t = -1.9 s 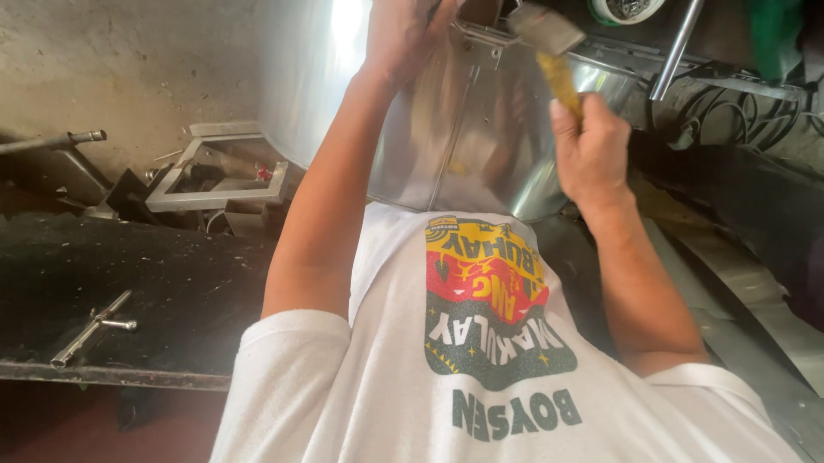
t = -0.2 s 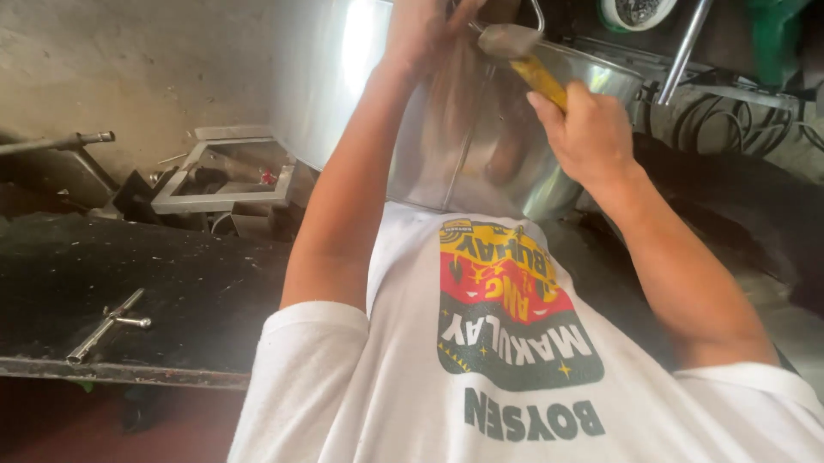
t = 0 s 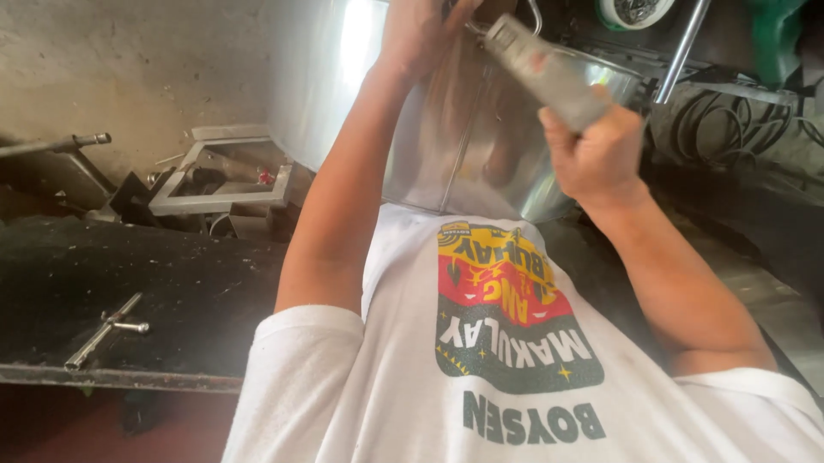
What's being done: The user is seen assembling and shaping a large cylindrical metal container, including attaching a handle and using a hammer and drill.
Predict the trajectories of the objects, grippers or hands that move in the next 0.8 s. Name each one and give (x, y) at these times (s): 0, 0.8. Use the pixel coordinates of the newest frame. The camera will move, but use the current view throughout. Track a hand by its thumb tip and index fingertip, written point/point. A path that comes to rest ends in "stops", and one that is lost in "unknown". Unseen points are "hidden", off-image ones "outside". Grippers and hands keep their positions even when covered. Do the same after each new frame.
yellow-handled hammer: (566, 96) (486, 37)
right hand: (540, 104)/(565, 93) (474, 45)/(493, 38)

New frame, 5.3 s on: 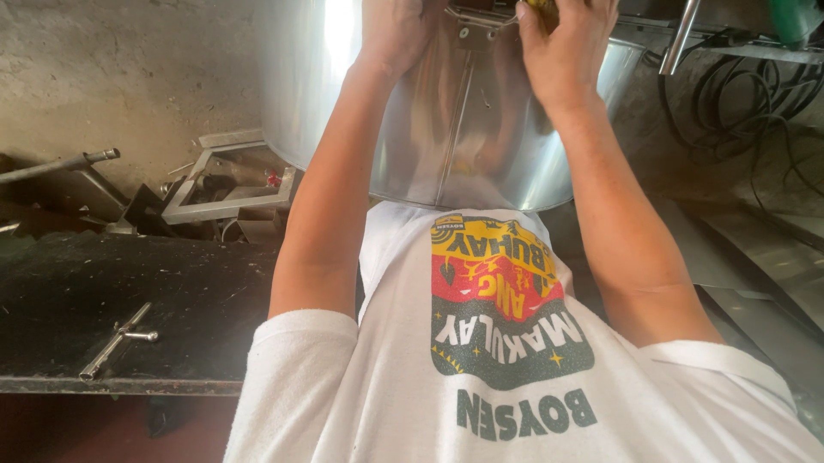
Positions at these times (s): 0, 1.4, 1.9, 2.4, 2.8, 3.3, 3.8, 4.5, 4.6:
yellow-handled hammer: hidden (562, 26) (562, 26) (562, 26) (562, 26) (562, 26) (562, 26) outside outside
large shiny metal cylinder with handle: hidden (449, 104) (456, 108) (466, 108) (457, 105) (452, 108) stops

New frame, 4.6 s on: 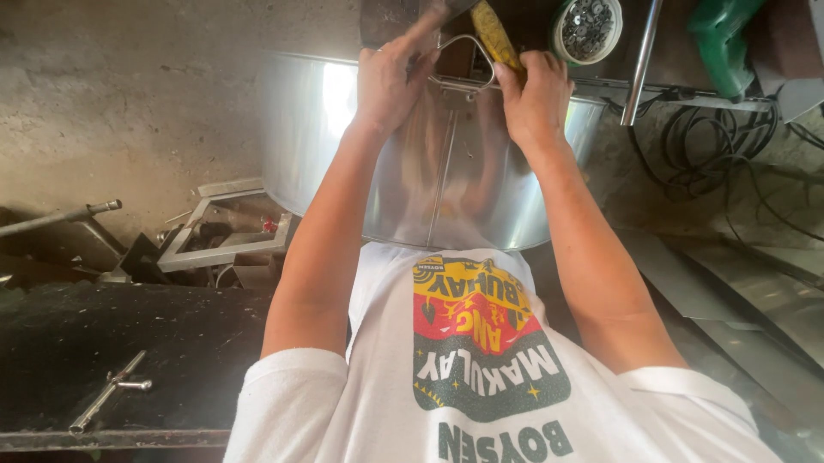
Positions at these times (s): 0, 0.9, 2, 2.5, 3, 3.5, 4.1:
yellow-handled hammer: (507, 59) (481, 133) (482, 94) (470, 73) (467, 70) (495, 101) (483, 109)
small dark metal punch: hidden hidden (404, 69) (406, 81) (423, 109) stops
left hand: (433, 55)/(435, 10) (436, 52)/(428, 48) (432, 55)/(422, 47) (416, 61)/(408, 49) (442, 101)/(435, 87) stops
right hand: (496, 70)/(518, 64) (504, 153)/(507, 152) (455, 95)/(471, 96) (446, 86)/(474, 84) (446, 85)/(473, 85) (477, 108)/(491, 106) (464, 118)/(475, 117)

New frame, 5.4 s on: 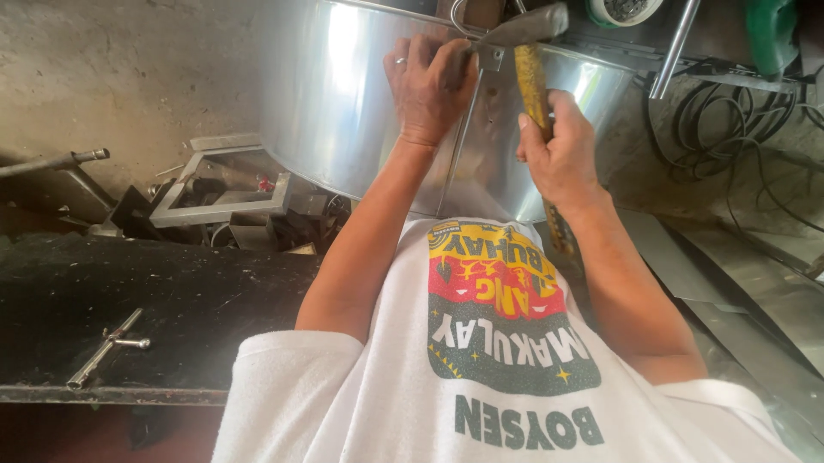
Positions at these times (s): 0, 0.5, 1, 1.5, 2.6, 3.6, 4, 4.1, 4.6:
yellow-handled hammer: (534, 96) (520, 108) (520, 109) (523, 84) (505, 50) (581, 92) (516, 105) (524, 104) (567, 107)
large shiny metal cylinder with handle: (451, 122) (451, 122) (451, 122) (453, 122) (454, 119) (464, 116) (473, 115) (473, 117) (482, 119)
left hand: (473, 55)/(465, 44) (473, 55)/(464, 42) (474, 56)/(465, 42) (473, 56)/(464, 43) (476, 65)/(464, 34) (476, 62)/(470, 33) (486, 70)/(477, 34) (477, 65)/(475, 33) (484, 64)/(480, 37)
right hand: (522, 119)/(536, 109) (509, 123)/(525, 99) (507, 124)/(520, 103) (494, 94)/(514, 79) (479, 54)/(488, 42) (544, 95)/(545, 98) (518, 104)/(528, 103) (521, 105)/(534, 104) (547, 108)/(558, 103)

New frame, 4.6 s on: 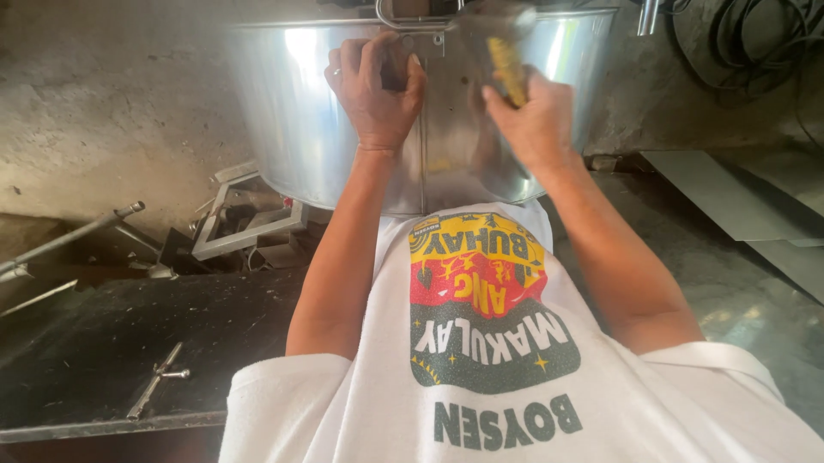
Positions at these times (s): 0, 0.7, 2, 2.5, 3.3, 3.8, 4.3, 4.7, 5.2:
yellow-handled hammer: (510, 80) (493, 107) outside outside outside (477, 32) (476, 31) (499, 41) (515, 53)
large shiny metal cylinder with handle: (422, 116) (452, 106) (458, 88) (444, 97) (435, 110) (427, 109) stops
small dark metal punch: (395, 66) (409, 65) (417, 59) (413, 61) (412, 57) (412, 56) (408, 58) (411, 56) (417, 47)
left hand: (410, 60)/(394, 37) (428, 60)/(411, 32) (437, 52)/(418, 28) (431, 56)/(414, 29) (429, 53)/(408, 29) (434, 53)/(411, 24) (427, 47)/(416, 32) (426, 45)/(414, 35) (431, 45)/(418, 24)
right hand: (490, 86)/(500, 78) (484, 108)/(499, 109) outside outside outside (438, 33)/(445, 38) (442, 34)/(447, 39) (465, 50)/(473, 56) (492, 67)/(497, 67)

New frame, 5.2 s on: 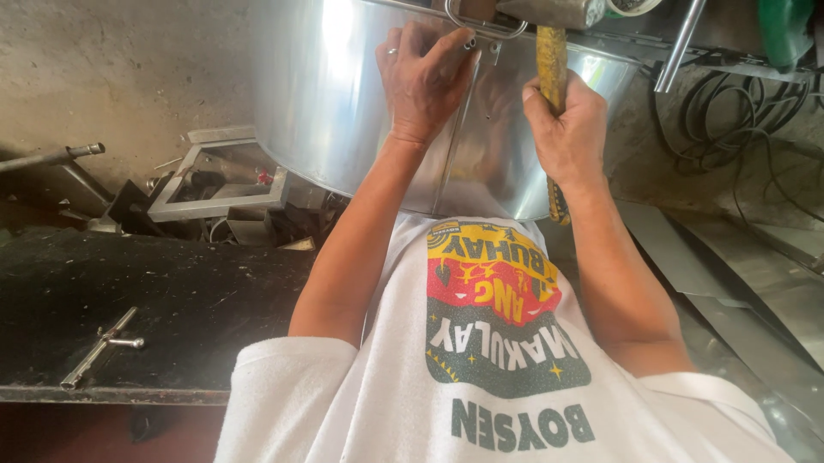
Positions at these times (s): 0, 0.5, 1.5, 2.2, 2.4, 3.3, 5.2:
yellow-handled hammer: (552, 84) (531, 72) (549, 80) (542, 102) (535, 105) (526, 111) (537, 141)
small dark metal punch: (460, 53) (453, 60) (456, 62) (450, 61) (449, 62) (426, 45) hidden
left hand: (472, 55)/(468, 30) (468, 54)/(463, 34) (470, 61)/(468, 39) (470, 52)/(465, 34) (470, 52)/(464, 32) (439, 55)/(437, 21) unknown
right hand: (528, 91)/(531, 93) (508, 67)/(511, 70) (540, 94)/(546, 78) (522, 113)/(554, 98) (517, 112)/(549, 99) (503, 113)/(524, 102) (525, 167)/(520, 165)

